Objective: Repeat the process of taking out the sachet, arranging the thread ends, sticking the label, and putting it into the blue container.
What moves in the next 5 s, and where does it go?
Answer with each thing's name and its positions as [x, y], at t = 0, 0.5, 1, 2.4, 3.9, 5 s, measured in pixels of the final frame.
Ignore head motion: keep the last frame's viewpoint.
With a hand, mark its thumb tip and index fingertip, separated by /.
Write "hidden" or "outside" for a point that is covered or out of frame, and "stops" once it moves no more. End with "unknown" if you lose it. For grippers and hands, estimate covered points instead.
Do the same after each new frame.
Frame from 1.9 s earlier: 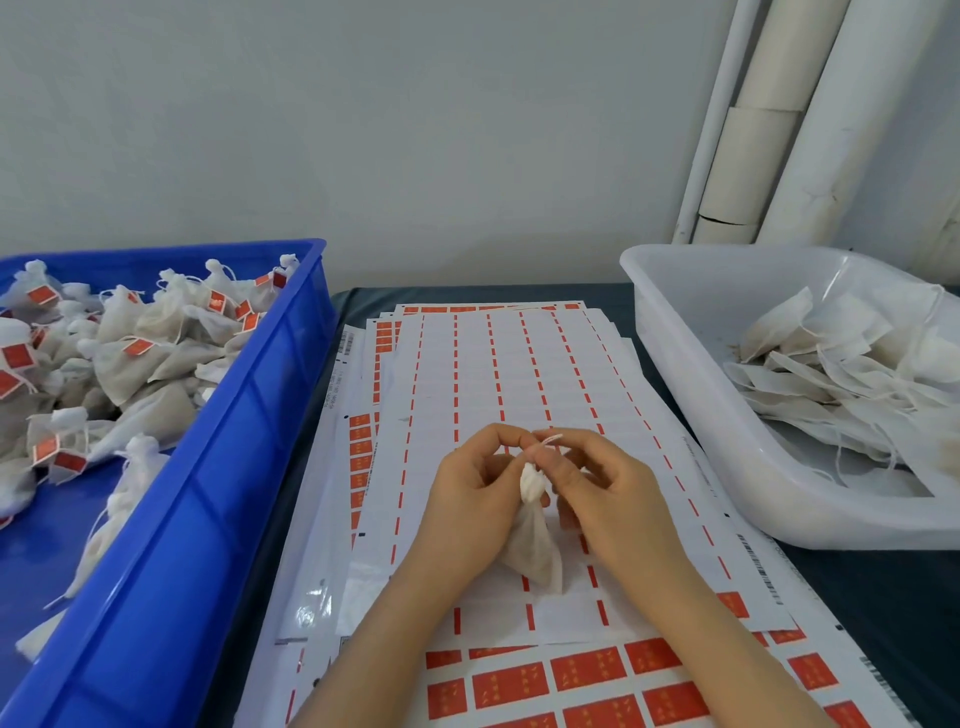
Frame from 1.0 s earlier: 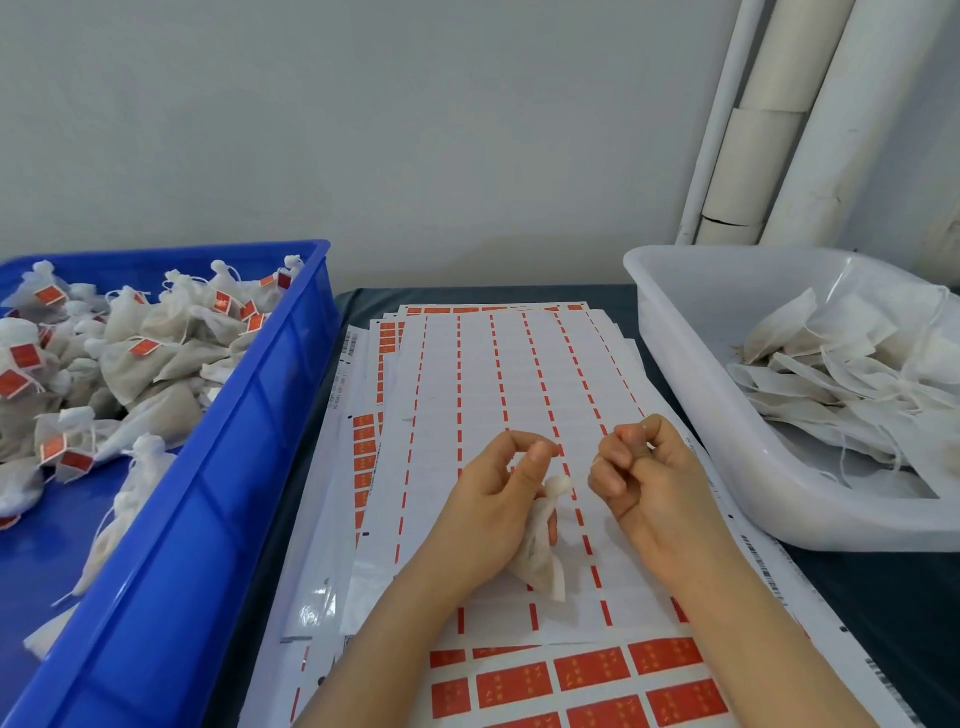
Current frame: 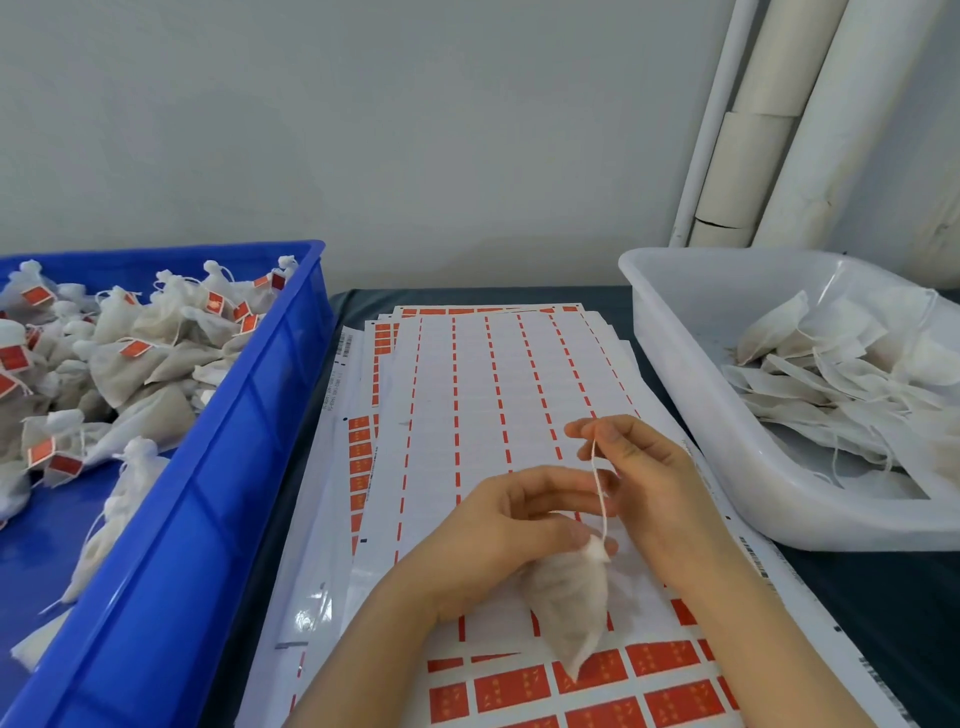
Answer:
white drawstring sachet: [574, 600] [575, 625] [573, 624] [571, 633] [570, 627] [565, 612]
small red label: hidden hidden hidden hidden [868, 603] [565, 431]
left hand: [593, 518]/[616, 492] [572, 466]/[588, 474] [574, 476]/[580, 487] [578, 492]/[586, 502] [561, 468]/[584, 474] [533, 430]/[554, 430]
right hand: [599, 428]/[574, 434] [570, 446]/[541, 445] [595, 422]/[574, 408] [671, 590]/[667, 537] [883, 609]/[865, 617] [556, 427]/[551, 389]

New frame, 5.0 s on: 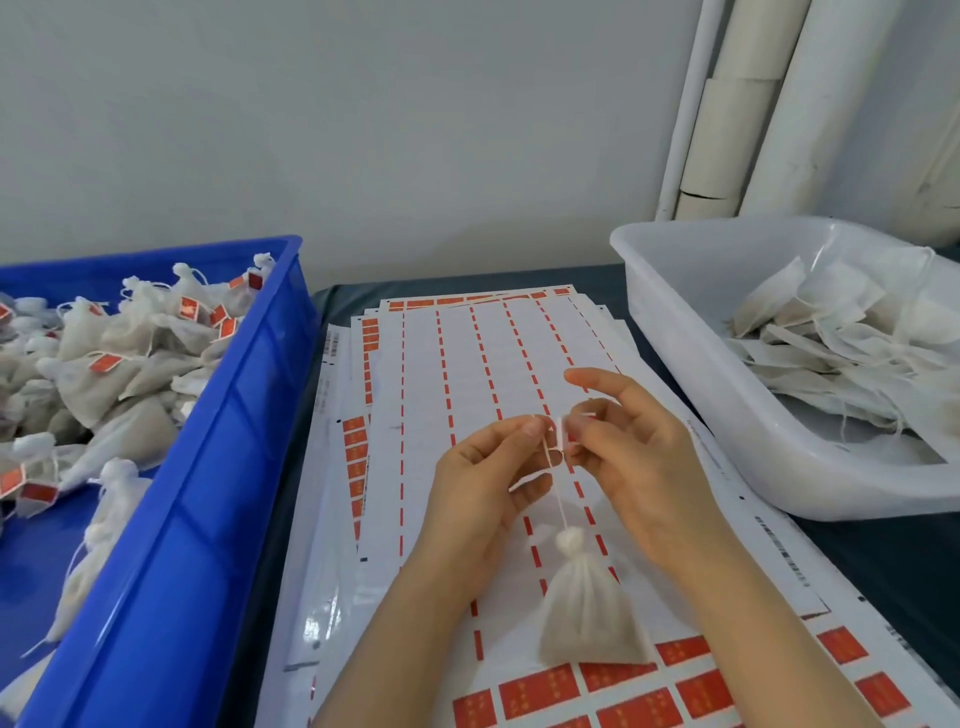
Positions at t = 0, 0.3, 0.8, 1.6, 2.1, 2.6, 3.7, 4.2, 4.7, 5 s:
white drawstring sachet: [588, 608] [587, 609] [586, 608] [578, 589] [574, 581] [574, 582] [570, 574] [570, 576] [192, 326] [176, 444]
small red label: [574, 419] [548, 442] [553, 439] [547, 431] [540, 429] [548, 428] [540, 424] [547, 438] [124, 132] [38, 217]
left hand: [539, 420]/[562, 419] [531, 415]/[556, 419] [534, 417]/[557, 422] [527, 423]/[531, 392] [526, 422]/[517, 392] [528, 418]/[542, 407] [520, 419]/[535, 419] [528, 431]/[536, 441] [86, 131]/[112, 136] [24, 203]/[45, 245]
right hand: [564, 416]/[556, 376] [544, 431]/[547, 374] [538, 431]/[548, 375] [555, 415]/[560, 375] [548, 420]/[554, 379] [546, 421]/[558, 379] [545, 421]/[541, 412] [550, 417]/[534, 432] [551, 422]/[525, 435] [518, 423]/[499, 421]

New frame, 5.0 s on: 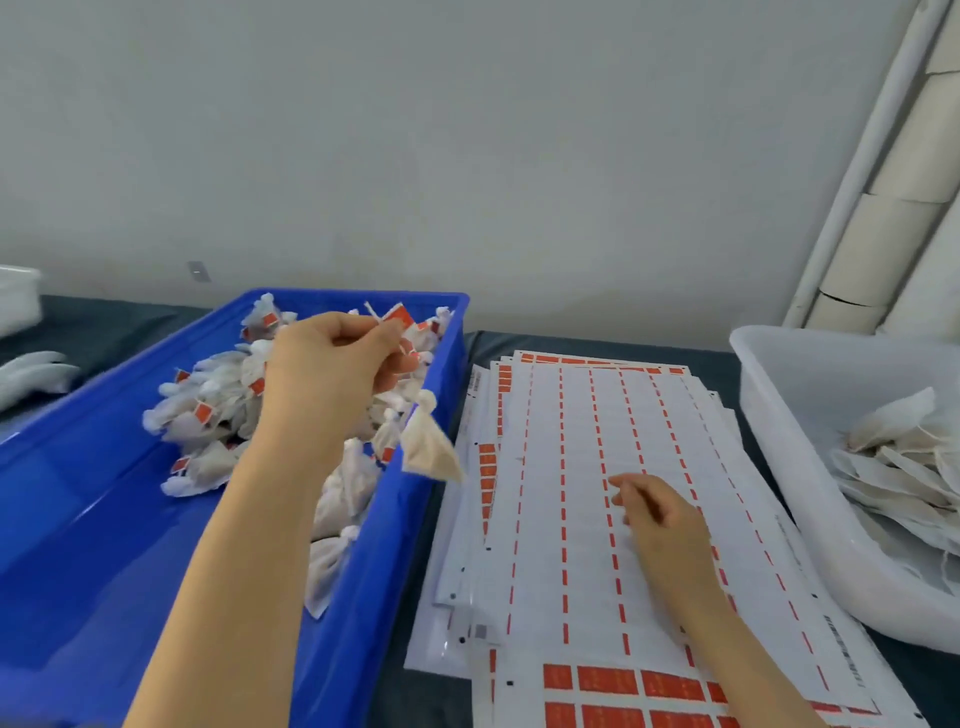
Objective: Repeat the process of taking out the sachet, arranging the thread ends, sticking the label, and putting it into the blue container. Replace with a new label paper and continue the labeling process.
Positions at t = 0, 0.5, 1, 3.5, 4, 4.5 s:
white drawstring sachet: [429, 444] [264, 465] hidden hidden hidden hidden
small red label: [398, 317] [277, 357] hidden hidden hidden hidden
left hand: [394, 310]/[397, 330] [275, 362]/[276, 375] [252, 451]/[228, 476] unknown
right hand: [621, 480]/[607, 475] [280, 427]/[283, 426] [320, 450]/[315, 428] unknown

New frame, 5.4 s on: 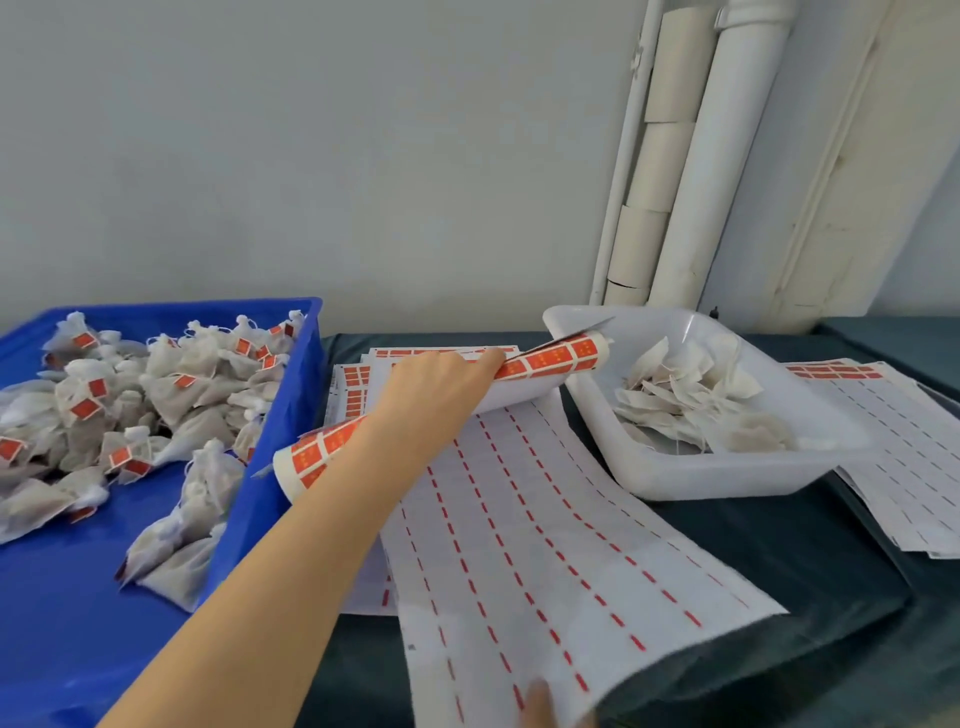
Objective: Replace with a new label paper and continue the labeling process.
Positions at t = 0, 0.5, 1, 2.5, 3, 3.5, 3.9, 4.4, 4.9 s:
white drawstring sachet: hidden hidden hidden [574, 339] [472, 427] [470, 437] [458, 429] [456, 441] [453, 444]

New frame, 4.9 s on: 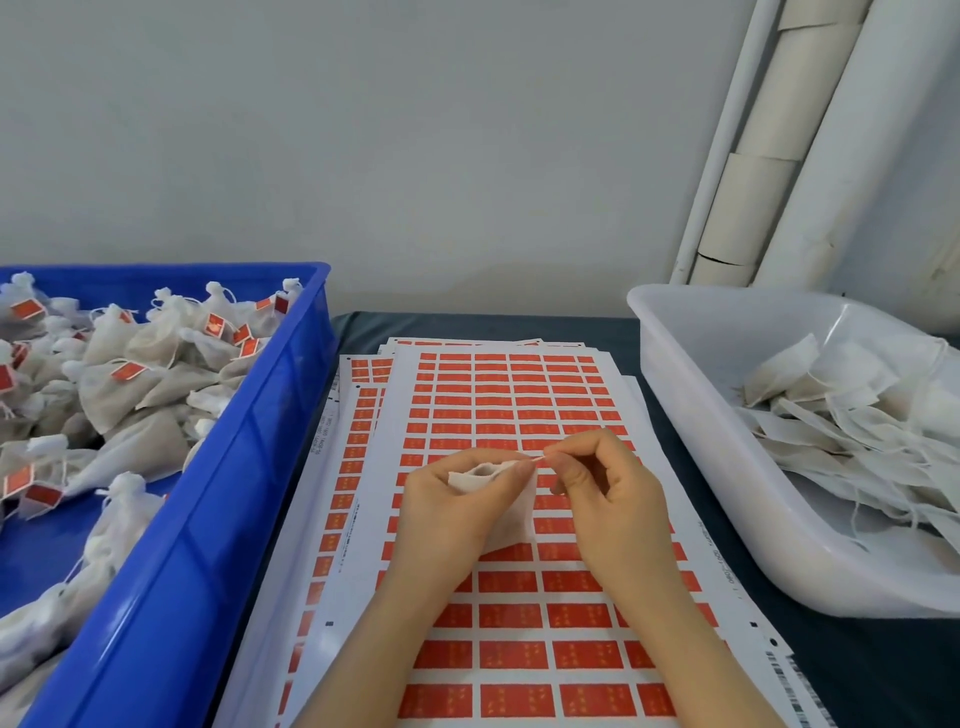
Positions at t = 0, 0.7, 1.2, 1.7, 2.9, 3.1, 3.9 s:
white drawstring sachet: [504, 504] [512, 521] [501, 496] [504, 485] [498, 481] [499, 488] [486, 490]
left hand: [535, 449]/[524, 437] [540, 465]/[540, 450] [522, 474]/[504, 465] [518, 471]/[540, 489] [491, 471]/[496, 467] [489, 458]/[479, 451] [489, 443]/[492, 433]
right hand: [548, 455]/[545, 457] [571, 440]/[571, 459] [580, 430]/[573, 448] [523, 464]/[530, 474] [492, 508]/[493, 513] [493, 500]/[498, 507] [498, 493]/[505, 493]

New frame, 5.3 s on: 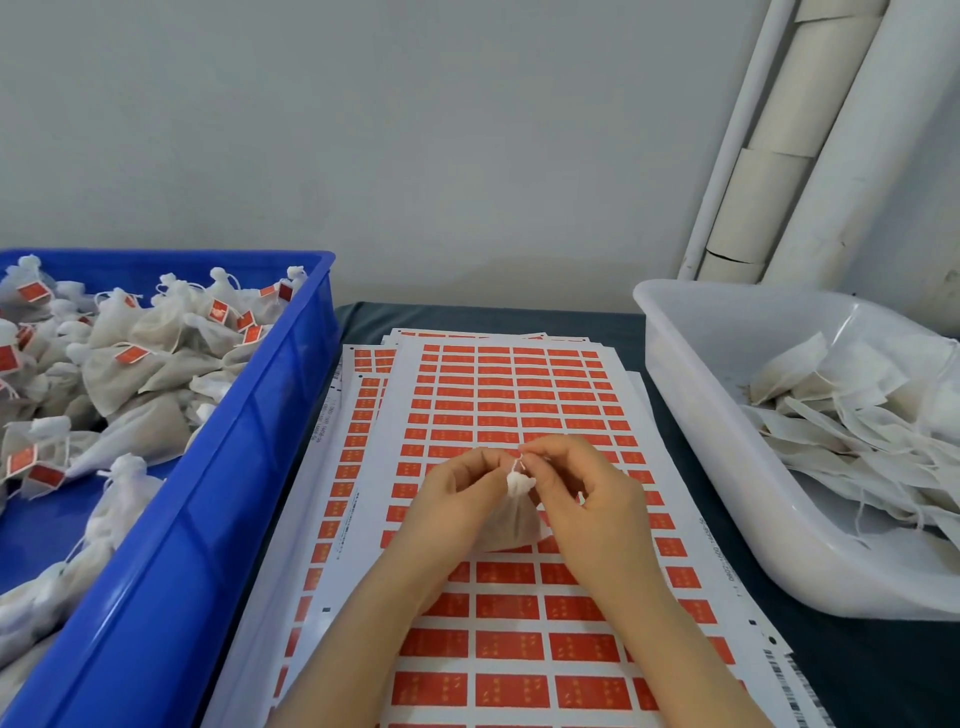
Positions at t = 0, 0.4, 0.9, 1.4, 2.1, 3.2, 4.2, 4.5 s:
red label sheets: [518, 563] [518, 563] [518, 563] [518, 563] [518, 563] [518, 563] [527, 601] [527, 585]
white drawstring sachet: [511, 513] [501, 518] [508, 543] [507, 550] [529, 541] [523, 559] [303, 600] [295, 618]
left hand: [508, 452]/[538, 466] [493, 432]/[508, 444] [507, 448]/[523, 440] [507, 440]/[532, 447] [563, 510]/[544, 457] [550, 444]/[566, 446] [251, 541]/[316, 586] [340, 619]/[298, 644]
right hand: [518, 460]/[514, 455] [533, 445]/[516, 440] [509, 452]/[501, 456] [508, 475]/[498, 491] [585, 458]/[595, 453] [532, 466]/[505, 476] outside/[379, 617] outside/[428, 611]

